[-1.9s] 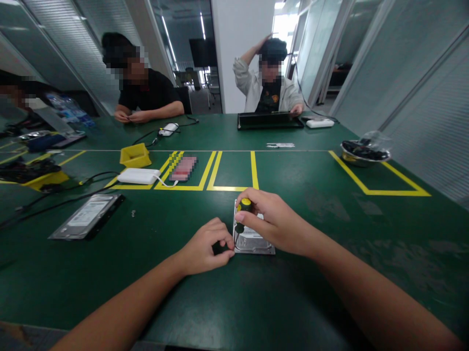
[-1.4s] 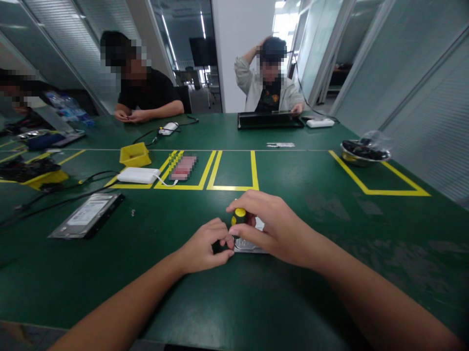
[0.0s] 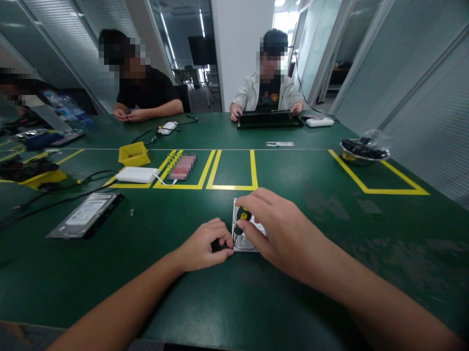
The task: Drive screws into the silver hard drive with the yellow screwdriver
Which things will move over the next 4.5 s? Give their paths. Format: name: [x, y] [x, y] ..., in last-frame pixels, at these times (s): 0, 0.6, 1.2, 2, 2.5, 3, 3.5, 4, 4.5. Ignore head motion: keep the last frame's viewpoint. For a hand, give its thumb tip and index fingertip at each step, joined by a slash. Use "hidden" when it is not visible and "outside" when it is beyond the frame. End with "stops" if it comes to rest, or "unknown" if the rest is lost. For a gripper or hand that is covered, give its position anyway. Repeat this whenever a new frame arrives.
yellow and black screwdriver: [242, 219] [233, 229] [232, 233] [230, 231] stops
right hand: [245, 222]/[236, 213] [241, 227]/[223, 224] [236, 229]/[223, 231] [241, 232]/[219, 222] [241, 234]/[220, 224] [241, 234]/[220, 225] [240, 232]/[221, 225] [238, 229]/[224, 224] [239, 233]/[226, 230]

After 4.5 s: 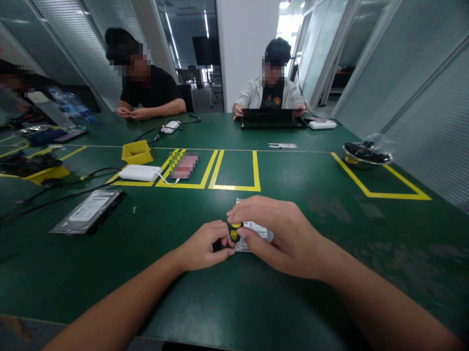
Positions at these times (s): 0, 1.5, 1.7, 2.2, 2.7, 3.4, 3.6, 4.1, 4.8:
right hand: [246, 233]/[232, 229] [245, 229]/[227, 226] [234, 236]/[234, 234] [237, 233]/[232, 228] [240, 229]/[231, 224] [243, 229]/[232, 226] [242, 230]/[227, 225] [242, 230]/[229, 226] [242, 225]/[234, 224]

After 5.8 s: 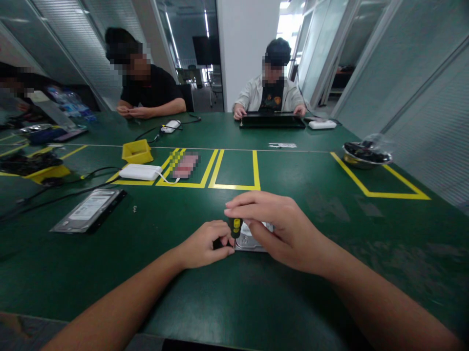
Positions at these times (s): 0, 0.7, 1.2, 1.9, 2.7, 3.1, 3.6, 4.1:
right hand: [251, 220]/[225, 216] [245, 228]/[230, 227] [238, 231]/[234, 231] [249, 228]/[229, 220] [245, 225]/[231, 221] [246, 227]/[230, 225] [244, 229]/[233, 222] [238, 230]/[234, 225]

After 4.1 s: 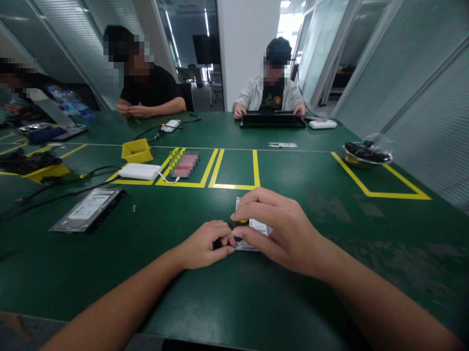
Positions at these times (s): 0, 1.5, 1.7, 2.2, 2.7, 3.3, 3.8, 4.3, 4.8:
right hand: [238, 230]/[234, 225] [245, 223]/[228, 221] [242, 225]/[229, 218] [238, 227]/[230, 220] [239, 229]/[231, 223] [252, 223]/[226, 221] [243, 229]/[230, 223] [240, 227]/[230, 216] [242, 228]/[233, 218]

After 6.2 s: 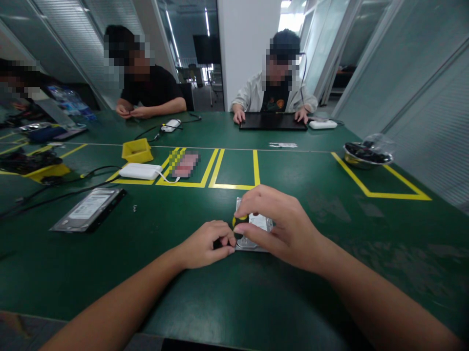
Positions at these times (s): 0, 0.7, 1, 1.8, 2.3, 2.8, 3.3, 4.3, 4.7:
yellow and black screwdriver: [239, 224] [240, 224] [239, 223] [282, 187] [286, 198] [288, 206] stops
left hand: [233, 250]/[232, 247] [233, 249]/[231, 248] [233, 250]/[232, 247] [234, 253]/[234, 248] [231, 257]/[231, 250] [230, 260]/[231, 251] [230, 252]/[231, 244] [146, 206]/[140, 209] [145, 205]/[134, 210]
right hand: [241, 227]/[238, 221] [244, 224]/[237, 223] [242, 227]/[234, 220] [277, 189]/[273, 187] [283, 186]/[288, 186] [294, 213]/[293, 208] [287, 220]/[289, 214] [290, 222]/[291, 218] [290, 221]/[290, 218]

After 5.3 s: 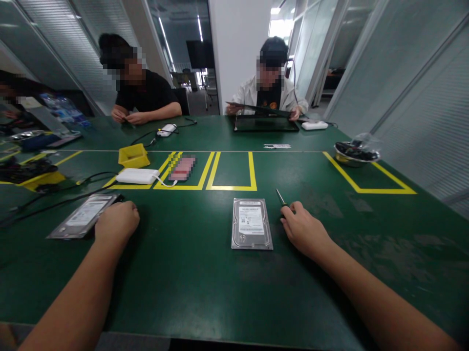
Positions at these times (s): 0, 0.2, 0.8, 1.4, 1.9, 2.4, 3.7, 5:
left hand: [139, 209]/[134, 214] [138, 207]/[133, 214] [140, 201]/[135, 206] [167, 208]/[166, 208] [193, 215]/[193, 213] [198, 216]/[200, 214] [276, 248]/[277, 251] [277, 248]/[279, 252]

